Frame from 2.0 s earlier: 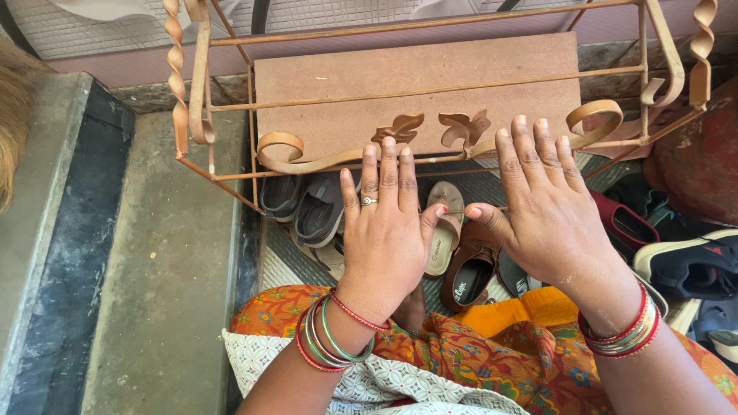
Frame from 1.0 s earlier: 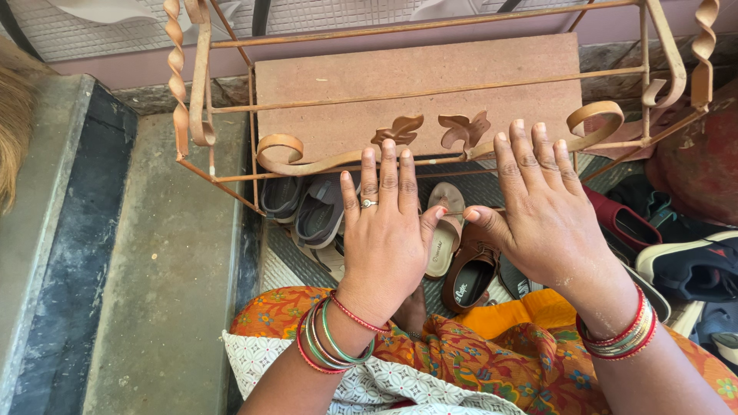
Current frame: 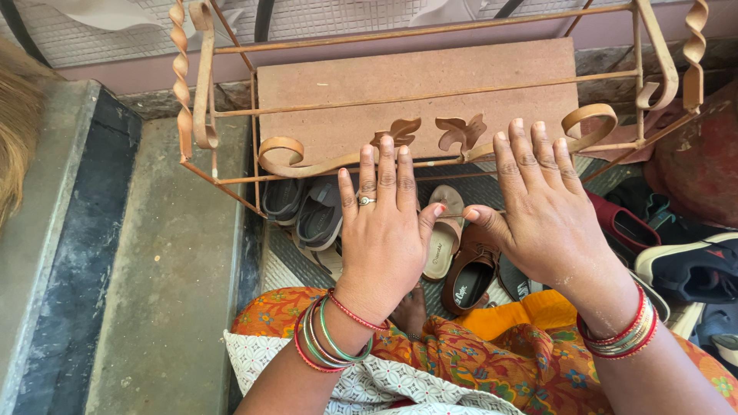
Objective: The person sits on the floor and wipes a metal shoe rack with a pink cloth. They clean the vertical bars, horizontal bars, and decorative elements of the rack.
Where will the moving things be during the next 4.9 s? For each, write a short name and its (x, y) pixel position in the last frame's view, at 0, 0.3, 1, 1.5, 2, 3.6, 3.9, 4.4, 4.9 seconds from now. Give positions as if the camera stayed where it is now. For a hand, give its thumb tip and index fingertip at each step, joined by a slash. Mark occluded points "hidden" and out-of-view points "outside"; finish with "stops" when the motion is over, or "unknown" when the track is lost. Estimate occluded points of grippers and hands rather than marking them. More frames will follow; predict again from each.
pink cloth: (625, 137) (625, 137) (625, 137) (625, 137) (625, 137) (394, 120) (309, 147) (301, 139) (306, 143)
left hand: (441, 206)/(399, 147) (442, 206)/(402, 145) (452, 197)/(430, 118) (457, 132)/(425, 131) (460, 143)/(429, 142) (199, 108)/(170, 95) (191, 112)/(180, 92) (193, 109)/(182, 83) (193, 102)/(175, 74)

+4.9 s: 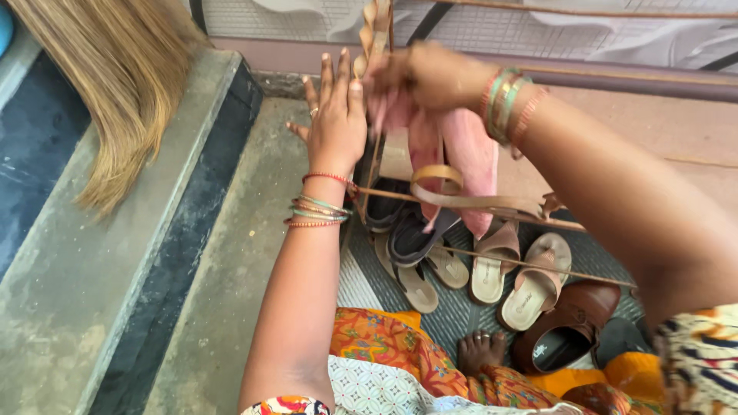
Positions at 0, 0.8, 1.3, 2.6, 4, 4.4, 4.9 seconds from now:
pink cloth: (452, 150) (389, 93) (409, 129) (432, 115) (628, 127) (677, 159) (710, 193)
left hand: (356, 85)/(344, 54) (350, 79)/(331, 64) (348, 78)/(332, 67) (345, 76)/(334, 70) (334, 83)/(330, 93) stops
right hand: (404, 104)/(371, 100) outside (363, 18)/outside outside outside outside outside

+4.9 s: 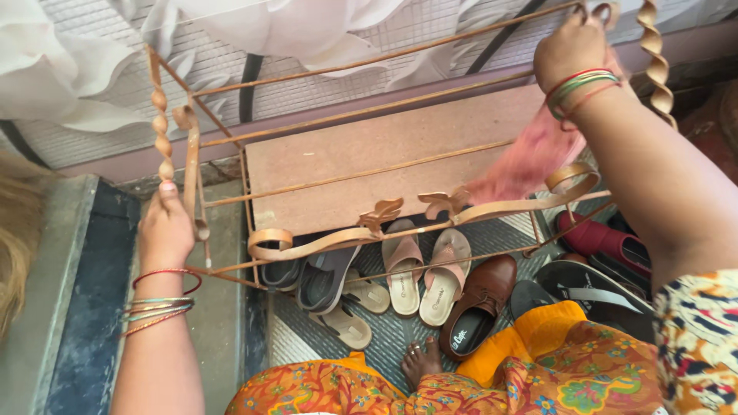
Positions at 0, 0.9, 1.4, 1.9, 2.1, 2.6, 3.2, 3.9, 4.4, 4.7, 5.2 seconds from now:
pink cloth: (533, 152) (218, 175) (226, 183) (231, 195) (228, 210) (243, 228) (224, 215) (231, 218) (223, 215) (234, 239) (228, 196)
left hand: (166, 183)/(176, 190) (160, 177)/(169, 171) (163, 177)/(166, 170) (168, 175)/(165, 171) (166, 174)/(163, 171) (147, 170)/(161, 162) (151, 174)/(160, 181) (192, 212)/(174, 196) (177, 193)/(157, 175) (185, 229)/(162, 206) (205, 183)/(196, 166)
right hand: (553, 46)/(565, 41) (145, 90)/(153, 92) (129, 89)/(152, 113) (157, 117)/(152, 113) (161, 146)/(147, 130) (173, 174)/(168, 161) (213, 222)/(197, 189) (238, 242)/(263, 218) (239, 238)/(264, 218) (237, 238)/(265, 217) (235, 228)/(235, 174)

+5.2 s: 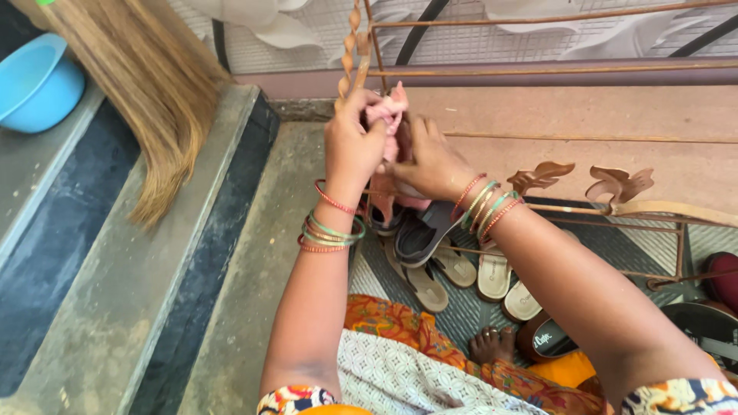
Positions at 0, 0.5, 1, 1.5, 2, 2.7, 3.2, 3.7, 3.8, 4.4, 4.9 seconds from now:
pink cloth: (389, 133) (403, 124) (422, 116) (415, 128) (415, 126) (417, 138) (413, 145) (710, 168) (733, 190) outside outside
left hand: (376, 114)/(374, 96) (352, 117)/(332, 112) (352, 117)/(338, 119) (352, 117)/(340, 118) (350, 117)/(339, 119) (349, 121)/(338, 122) (348, 119)/(337, 116) (343, 122)/(338, 115) (342, 122)/(336, 125) stops
right hand: (383, 164)/(398, 115) (397, 47)/(391, 27) (432, 27)/(441, 23) (382, 58)/(378, 50) (397, 63)/(385, 53) (382, 32)/(385, 31) (420, 72)/(427, 67) outside outside outside outside

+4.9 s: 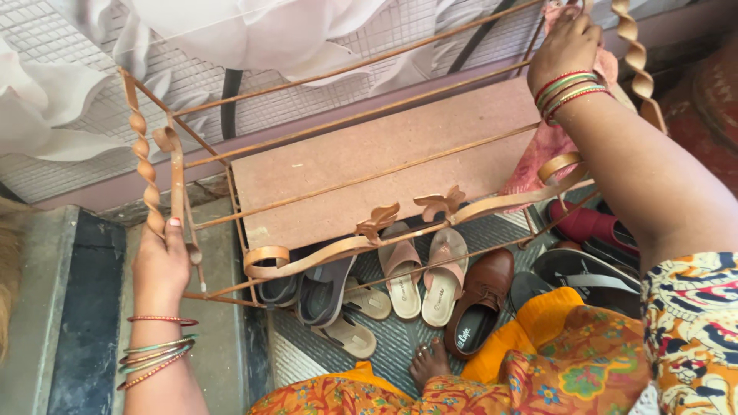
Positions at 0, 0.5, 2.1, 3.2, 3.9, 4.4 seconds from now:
pink cloth: (551, 144) (540, 186) hidden (663, 144) (642, 150) (637, 135)
left hand: (175, 221)/(173, 227) (175, 219)/(167, 219) (179, 219)/(158, 225) (182, 201)/(144, 206) (560, 179)/(586, 142) (547, 178)/(577, 142)
right hand: (551, 50)/(570, 28) (558, 93)/(564, 96) unknown

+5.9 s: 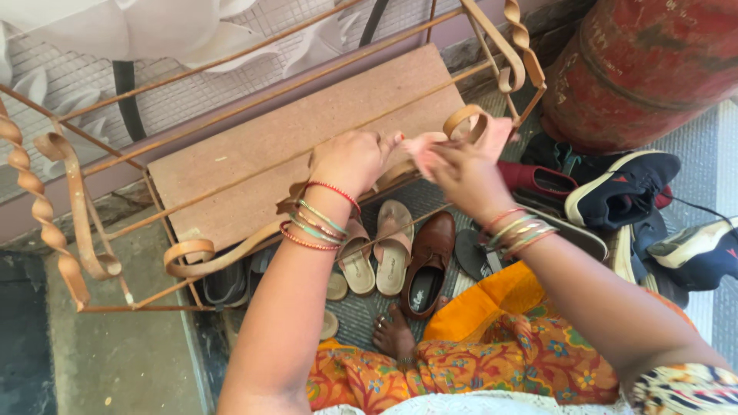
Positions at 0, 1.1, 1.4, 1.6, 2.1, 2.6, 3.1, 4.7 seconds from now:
pink cloth: (461, 148) (570, 173) (547, 148) (497, 169) (530, 161) (558, 83) (520, 109) (518, 64)
right hand: (432, 162)/(430, 146) (554, 196)/(552, 188) (543, 134)/(541, 119) (500, 143)/(499, 126) (524, 93)/(510, 72) (565, 54)/(562, 54) (538, 50)/(531, 35) outside

